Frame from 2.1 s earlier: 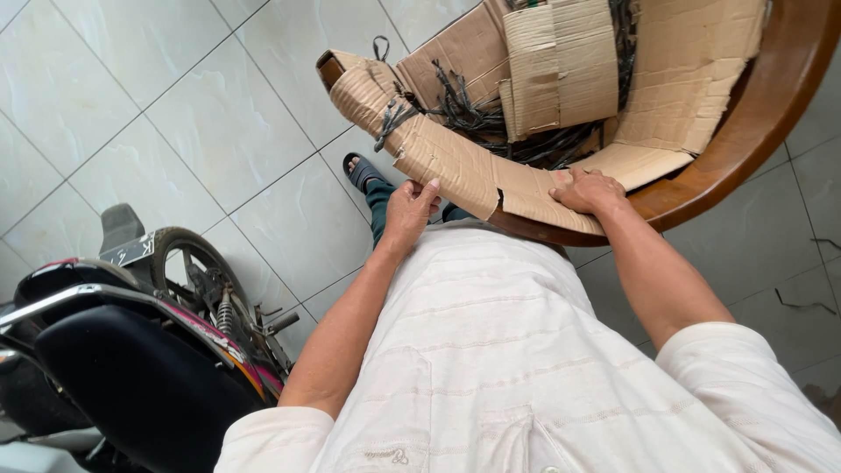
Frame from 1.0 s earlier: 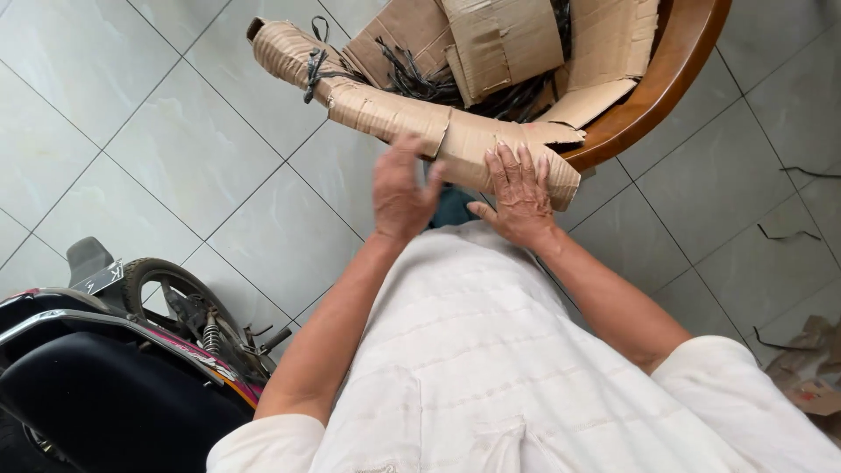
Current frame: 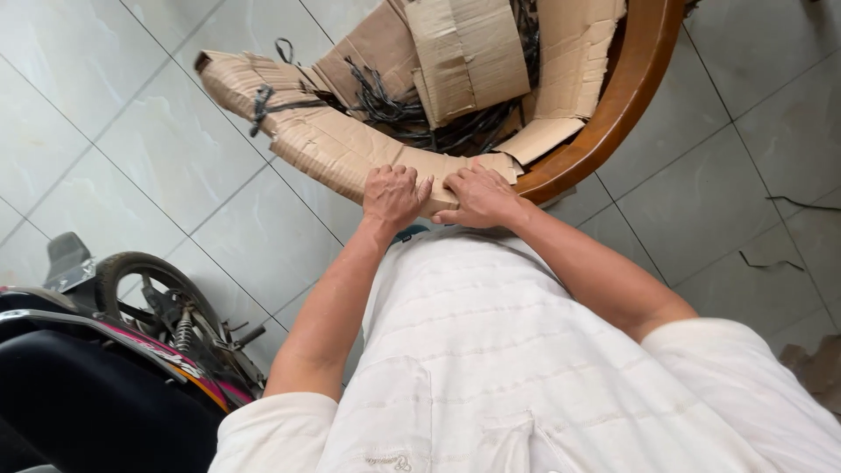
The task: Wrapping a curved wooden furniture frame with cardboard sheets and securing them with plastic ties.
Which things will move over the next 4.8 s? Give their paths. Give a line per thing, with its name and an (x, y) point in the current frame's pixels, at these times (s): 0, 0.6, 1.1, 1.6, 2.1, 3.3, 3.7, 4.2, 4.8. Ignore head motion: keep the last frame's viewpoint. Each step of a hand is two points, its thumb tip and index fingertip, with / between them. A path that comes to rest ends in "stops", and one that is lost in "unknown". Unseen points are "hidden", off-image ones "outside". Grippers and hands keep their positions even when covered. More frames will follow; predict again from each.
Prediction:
creased cardboard sheet with a slit: (381, 158) (379, 140) (378, 130) (383, 143) (365, 146) (365, 169) (366, 161) (390, 173) (391, 180)
black plastic tie: hidden hidden hidden (454, 93) (417, 165) hidden hidden hidden hidden
left hand: (434, 179)/(410, 186) (436, 178)/(420, 186) (433, 174)/(419, 182) (436, 178)/(421, 180) (436, 181)/(427, 176) (417, 191)/(415, 182) (385, 203)/(378, 185) (420, 214)/(422, 209) (424, 183)/(432, 181)
right hand: (434, 221)/(447, 190) (457, 141)/(458, 144) (483, 147)/(485, 145) (470, 108)/(462, 98) (410, 169)/(397, 160) (421, 156)/(412, 163) (425, 163)/(419, 174) (401, 148)/(417, 169) (377, 154)/(404, 178)

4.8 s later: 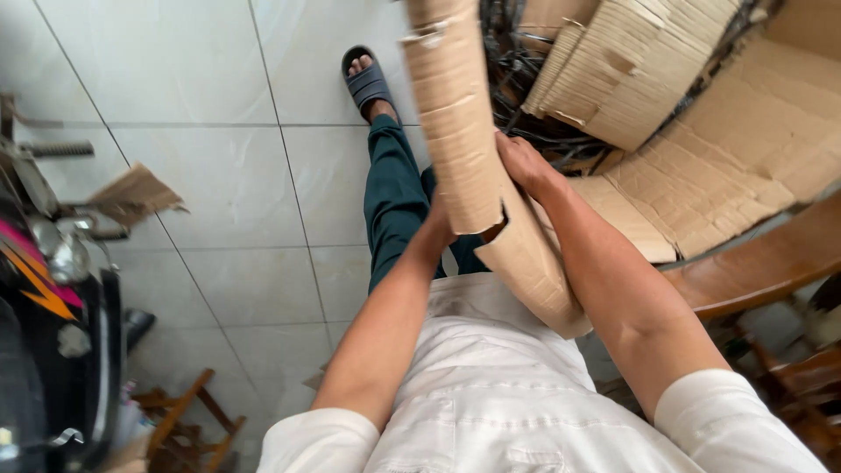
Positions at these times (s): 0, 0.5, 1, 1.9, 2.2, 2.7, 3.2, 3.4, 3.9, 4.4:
creased cardboard sheet with a slit: (484, 191) (524, 188) (493, 194) stops
black plastic tie: hidden (455, 172) (452, 213) (557, 305) (536, 325) (491, 314) (518, 316) (543, 302) (516, 293) (522, 270)
left hand: (480, 182)/(483, 177) (451, 166)/(466, 177) (449, 239)/(461, 240) (553, 299)/(555, 288) (540, 302)/(528, 305) (518, 292)/(513, 307) (516, 287)/(523, 293) (512, 275)/(522, 264) (508, 268)/(514, 276) (513, 242)/(507, 261)
right hand: (480, 129)/(476, 172) (478, 164)/(487, 173) (528, 193)/(528, 196) (560, 344)/(550, 333) (565, 343)/(558, 340) (539, 328)/(542, 327) (577, 327)/(551, 337) (625, 322)/(591, 327) (538, 306)/(537, 287) (514, 299)/(518, 289)

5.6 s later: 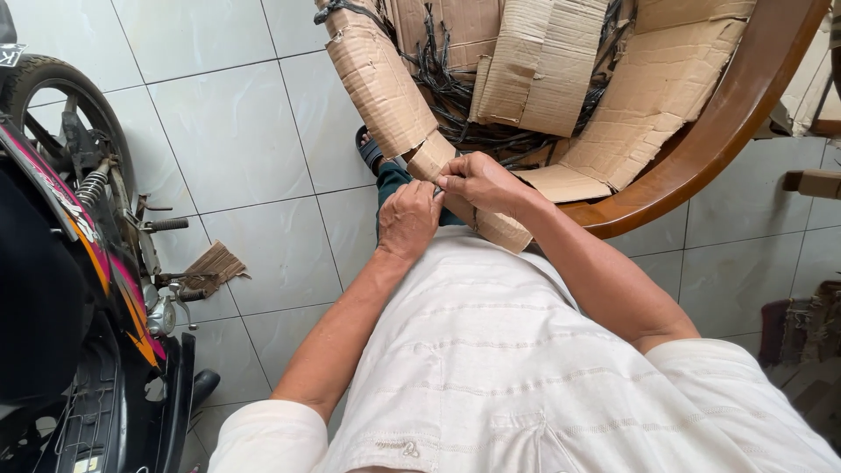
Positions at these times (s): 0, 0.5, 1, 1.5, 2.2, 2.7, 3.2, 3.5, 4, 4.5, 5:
black plastic tie: (439, 189) (442, 172) (451, 167) (445, 167) (430, 161) (434, 156) (429, 158) (431, 159) (437, 174) stops
left hand: (446, 194)/(431, 200) (416, 189)/(415, 217) (440, 168)/(447, 174) (451, 178)/(457, 177) (435, 161)/(438, 162) (438, 179)/(430, 144) (436, 182)/(430, 145) (432, 181)/(430, 148) (430, 175)/(434, 172) (440, 178)/(439, 174) (438, 182)/(433, 185)
right hand: (440, 185)/(437, 195) (459, 155)/(467, 159) (489, 170)/(488, 181) (469, 123)/(460, 115) (441, 169)/(442, 173) (444, 162)/(447, 165) (444, 175)/(438, 167) (447, 173)/(441, 172) stops

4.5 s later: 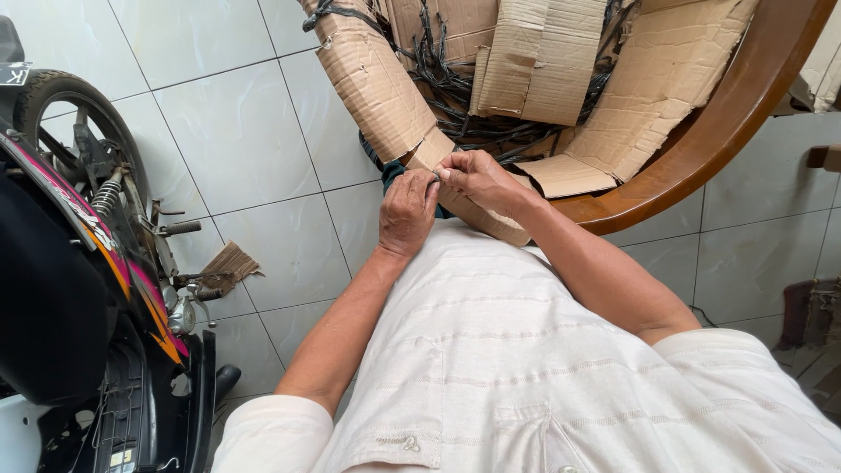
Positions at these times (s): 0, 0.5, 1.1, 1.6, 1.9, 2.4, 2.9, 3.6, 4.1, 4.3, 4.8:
long creased cardboard sheet: (664, 79) (664, 79) (664, 79) (664, 79) (672, 93) (659, 85) (691, 144) (651, 174) (641, 171) (654, 166) (671, 159)
left hand: (435, 181)/(434, 177) (435, 185)/(430, 188) (419, 195)/(417, 199) (512, 210)/(507, 189) (513, 231)/(505, 199) (511, 236)/(510, 198) (551, 234)/(552, 198) (531, 251)/(539, 215) (530, 249)/(532, 220) (532, 253)/(532, 219) (616, 268)/(608, 207)
right hand: (436, 175)/(435, 181) (439, 174)/(441, 175) (483, 180)/(485, 159) (553, 199)/(563, 181) (641, 131)/(676, 113) (649, 143)/(683, 90) (679, 178)/(732, 147) (657, 212)/(714, 207) (655, 200)/(687, 193) (653, 203)/(684, 197) (662, 212)/(685, 199)

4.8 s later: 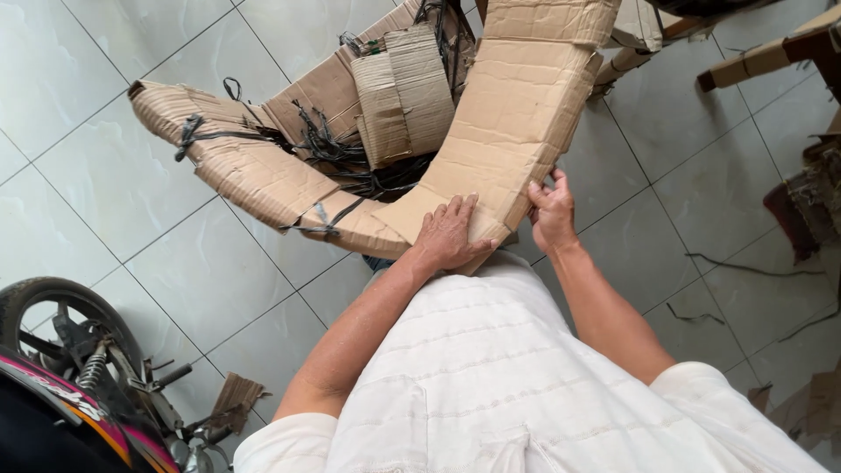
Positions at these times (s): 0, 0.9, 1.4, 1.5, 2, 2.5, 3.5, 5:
long creased cardboard sheet: (506, 138) (523, 117) (519, 113) (514, 111) (518, 111) (533, 110) (518, 120) (523, 114)
left hand: (498, 242)/(474, 196) (475, 242)/(484, 195) (506, 225)/(491, 188) (513, 228)/(493, 180) (537, 195)/(503, 168) (542, 192)/(517, 155) (519, 222)/(490, 191) (516, 222)/(492, 183)
right hand: (532, 182)/(548, 164) (594, 116)/(598, 110) (514, 133)/(521, 127) (511, 137)/(519, 132) (516, 141)/(514, 131) (560, 67)/(580, 74) (509, 143)/(518, 145) (518, 208)/(508, 177)

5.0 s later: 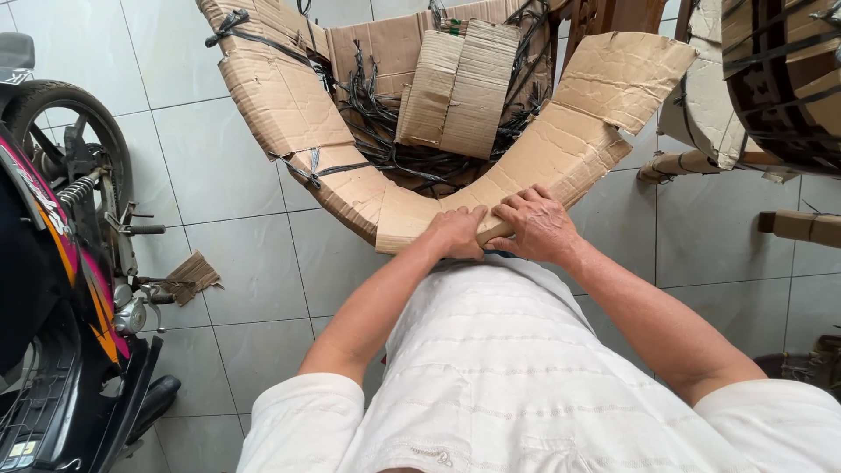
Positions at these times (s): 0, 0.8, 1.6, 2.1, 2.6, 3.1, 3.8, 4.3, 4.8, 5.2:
left hand: (483, 258)/(485, 212) (470, 246)/(492, 211) (563, 213)/(533, 201) (568, 223)/(544, 176) (590, 180)/(558, 172) (574, 207)/(555, 164) (555, 147)/(518, 121) (580, 194)/(544, 175) (577, 198)/(545, 181) (581, 195)/(543, 182)
right hand: (488, 248)/(496, 215) (573, 157)/(587, 144) (640, 94)/(641, 104) (644, 93)/(692, 44) (607, 98)/(661, 58) (610, 99)/(655, 59) (610, 97)/(657, 57) (611, 100)/(656, 62) (613, 99)/(656, 62) (608, 91)/(661, 32)

